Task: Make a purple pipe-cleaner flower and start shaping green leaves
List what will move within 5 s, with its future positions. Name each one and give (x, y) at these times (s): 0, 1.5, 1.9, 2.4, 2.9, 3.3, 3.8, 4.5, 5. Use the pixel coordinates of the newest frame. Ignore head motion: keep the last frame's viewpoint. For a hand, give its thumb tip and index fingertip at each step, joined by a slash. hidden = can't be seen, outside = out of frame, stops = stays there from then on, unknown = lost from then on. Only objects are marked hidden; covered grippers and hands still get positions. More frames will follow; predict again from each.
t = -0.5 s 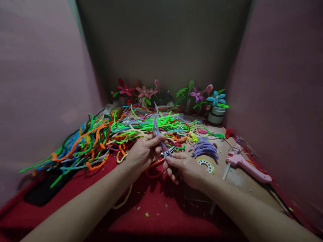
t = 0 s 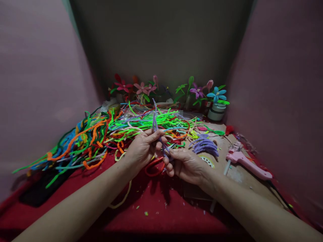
purple pipe cleaner: (161, 142) (163, 140) (165, 145) (166, 147) (167, 148) (166, 146) (169, 147) (166, 152) (165, 151)
left hand: (163, 132)/(164, 132) (170, 143)/(166, 148) (169, 143)/(166, 146) (171, 145)/(167, 146) (171, 145)/(166, 146) (171, 145)/(167, 148) (169, 149)/(172, 150) (167, 161)/(167, 165) (168, 149)/(169, 148)
right hand: (169, 150)/(165, 154) (166, 154)/(169, 162) (168, 151)/(167, 157) (168, 153)/(166, 155) (167, 153)/(166, 157) (167, 154)/(168, 161) (170, 153)/(171, 156) (168, 161)/(168, 168) (172, 152)/(170, 157)

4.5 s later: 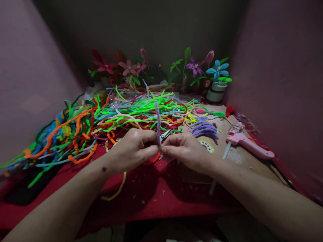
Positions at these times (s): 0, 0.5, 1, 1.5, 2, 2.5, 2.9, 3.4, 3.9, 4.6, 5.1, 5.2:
purple pipe cleaner: (159, 140) (157, 139) (160, 147) (163, 135) (163, 137) (160, 141) (156, 150) (166, 151) (170, 150) (163, 150) (170, 133) (172, 133)
left hand: (161, 149)/(161, 154) (160, 136)/(162, 135) (164, 143)/(160, 149) (162, 135)/(159, 140) (161, 137)/(158, 143) (159, 138)/(155, 143) (162, 140)/(159, 143) (163, 137)/(160, 142) (166, 134)/(164, 141) (166, 133)/(161, 141) (172, 141)/(168, 150) (173, 145)/(168, 154)
right hand: (162, 150)/(162, 157) (166, 139)/(164, 145) (167, 148)/(165, 155) (163, 139)/(166, 150) (161, 141)/(164, 150) (162, 142)/(161, 144) (161, 146)/(162, 154) (160, 145)/(160, 150) (160, 142)/(161, 150) (157, 143)/(159, 149) (166, 131)/(167, 134) (167, 131)/(169, 135)

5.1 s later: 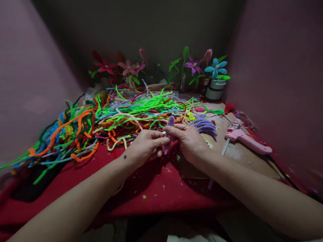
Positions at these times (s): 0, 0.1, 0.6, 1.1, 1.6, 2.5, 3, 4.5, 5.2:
purple pipe cleaner: (169, 130) (171, 130) (177, 128) (171, 133) (166, 132) (164, 134) (165, 132) (166, 131) (171, 130)
left hand: (172, 138)/(167, 147) (172, 141)/(167, 150) (170, 167)/(166, 172) (166, 143)/(174, 144) (161, 138)/(164, 139) (161, 144)/(162, 147) (167, 133)/(164, 137) (169, 136)/(163, 138) (168, 136)/(168, 138)
right hand: (165, 128)/(166, 131) (166, 129)/(168, 132) (174, 124)/(176, 123) (169, 132)/(171, 134) (168, 137)/(168, 141) (166, 141)/(166, 148) (161, 138)/(163, 138) (162, 133)/(164, 139) (168, 130)/(170, 134)

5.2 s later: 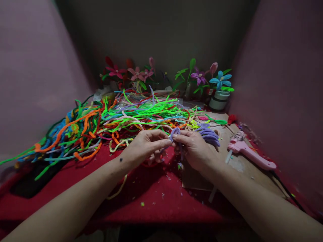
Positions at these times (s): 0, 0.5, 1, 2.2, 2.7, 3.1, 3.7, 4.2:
purple pipe cleaner: (175, 136) (175, 140) (169, 134) (167, 136) (168, 137) (169, 137) (171, 138) (172, 143)
left hand: (172, 142)/(171, 144) (172, 144)/(168, 150) (166, 136)/(163, 138) (166, 142)/(165, 141) (169, 142)/(168, 142) (172, 144)/(170, 144) (171, 141)/(170, 143) (170, 150)/(165, 153)
right hand: (172, 137)/(173, 141) (175, 130)/(176, 140) (166, 142)/(171, 147) (168, 142)/(168, 145) (167, 142)/(169, 140) (170, 140)/(171, 140) (167, 139)/(170, 139) (173, 132)/(178, 138)

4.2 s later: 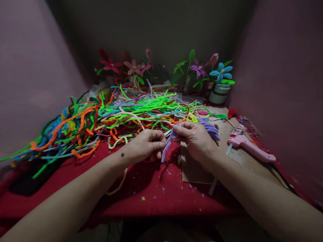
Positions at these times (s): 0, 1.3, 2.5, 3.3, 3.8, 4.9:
purple pipe cleaner: (171, 138) (168, 136) (166, 134) (166, 132) (170, 132) (165, 135)
left hand: (170, 145)/(164, 148) (169, 144)/(165, 149) (167, 139)/(164, 143) (169, 136)/(166, 140) stops
right hand: (172, 127)/(177, 133) (170, 129)/(172, 136) (166, 135)/(171, 143) (167, 135)/(168, 135) (168, 137)/(170, 139) (169, 141)/(170, 145)

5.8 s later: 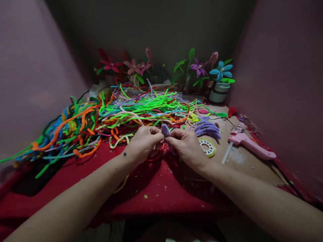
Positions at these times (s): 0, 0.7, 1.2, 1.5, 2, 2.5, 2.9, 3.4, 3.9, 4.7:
purple pipe cleaner: (166, 132) (167, 137) (165, 138) (165, 138) (164, 138) (165, 136) (165, 138) (163, 143) (165, 142) (166, 135)
left hand: (167, 137)/(162, 144) (167, 130)/(166, 133) (165, 129)/(162, 134) (169, 134)/(166, 141) (170, 136)/(165, 143) (169, 132)/(164, 141) (165, 129)/(166, 130) (163, 136)/(161, 140) (166, 132)/(165, 138) (167, 127)/(166, 132)
right hand: (166, 138)/(165, 142) (164, 142)/(169, 144) (161, 145)/(168, 146) (163, 143)/(170, 147) (162, 145)/(167, 150) (163, 140)/(167, 148) (163, 142)/(168, 147) (161, 145)/(166, 152) (162, 143)/(167, 150) (164, 136)/(167, 144)

